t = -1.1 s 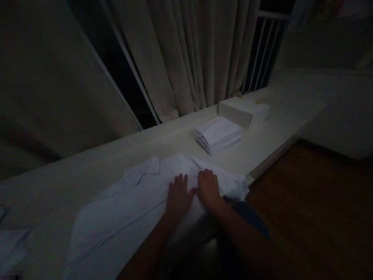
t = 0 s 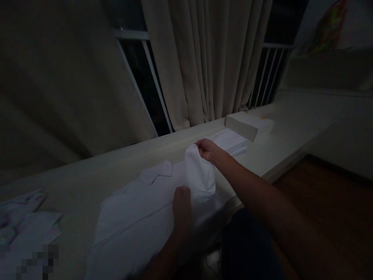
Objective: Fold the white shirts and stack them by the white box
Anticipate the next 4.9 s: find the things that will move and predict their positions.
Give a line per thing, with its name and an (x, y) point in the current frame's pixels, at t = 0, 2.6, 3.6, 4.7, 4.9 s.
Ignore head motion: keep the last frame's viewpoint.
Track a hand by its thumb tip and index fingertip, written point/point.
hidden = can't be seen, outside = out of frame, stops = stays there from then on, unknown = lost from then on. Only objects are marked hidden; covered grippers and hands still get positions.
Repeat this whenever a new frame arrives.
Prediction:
left hand: (189, 189)/(188, 187) (108, 216)/(101, 218) (93, 229)/(90, 230) (109, 225)/(109, 214) (118, 240)/(118, 227)

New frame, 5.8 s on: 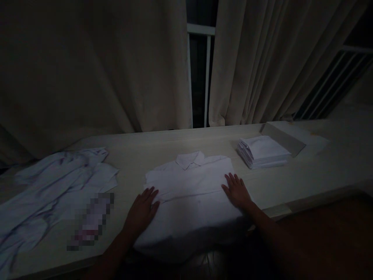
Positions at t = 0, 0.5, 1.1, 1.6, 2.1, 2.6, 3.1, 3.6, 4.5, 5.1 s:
white collared shirt: (191, 202) (192, 204) (192, 203) (191, 201) (197, 198) (199, 198) (191, 200) (191, 200) (190, 198) (191, 192)
left hand: (158, 203)/(159, 192) (141, 198)/(138, 192) (157, 200)/(154, 188) (166, 185)/(163, 176) (212, 164)/(211, 159) (213, 165)/(209, 157) (176, 170)/(173, 163) (170, 171)/(164, 162) (165, 173)/(161, 164) (166, 164)/(162, 156)
right hand: (223, 186)/(226, 176) (224, 186)/(227, 176) (223, 187)/(224, 177) (220, 175)/(221, 169) (213, 164)/(213, 158) (217, 162)/(223, 157) unknown

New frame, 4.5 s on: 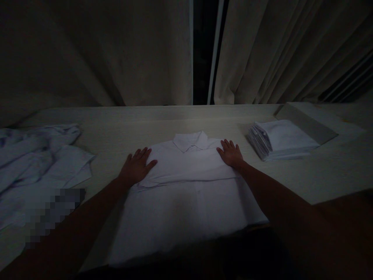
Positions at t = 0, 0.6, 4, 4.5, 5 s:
white collared shirt: (188, 194) (188, 186) (190, 201) (191, 192) (185, 182)
left hand: (155, 162)/(151, 150) (157, 150)/(152, 140) outside (165, 187)/(162, 172) (165, 170)/(161, 155)
right hand: (219, 149)/(222, 142) (214, 139)/(217, 133) (189, 218)/(190, 193) (218, 184)/(222, 168) unknown

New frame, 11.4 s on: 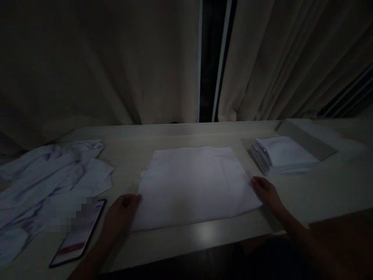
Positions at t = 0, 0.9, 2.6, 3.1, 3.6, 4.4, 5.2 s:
white collared shirt: (195, 185) (196, 192) (199, 195) (194, 195) (191, 194) (195, 194) (199, 193)
right hand: (252, 179)/(252, 178) (263, 204)/(265, 212) (250, 182)/(253, 178) unknown

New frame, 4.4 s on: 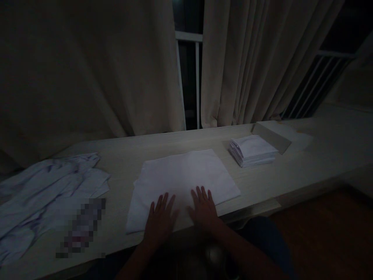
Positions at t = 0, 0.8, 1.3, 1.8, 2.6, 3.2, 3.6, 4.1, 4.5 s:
left hand: (176, 212)/(175, 197) (178, 212)/(176, 197) (186, 207)/(181, 192) (170, 203)/(158, 194) (184, 198)/(176, 185) (179, 196)/(172, 185) (177, 196)/(171, 185) (165, 195)/(154, 187) (168, 195)/(159, 186)
right hand: (188, 207)/(192, 191) (227, 193)/(229, 182) (190, 190)/(191, 179) (183, 192)/(185, 181) (190, 181)/(192, 172) (183, 190)/(183, 178) (199, 187)/(199, 177) (209, 182)/(208, 174) (206, 182)/(206, 173)

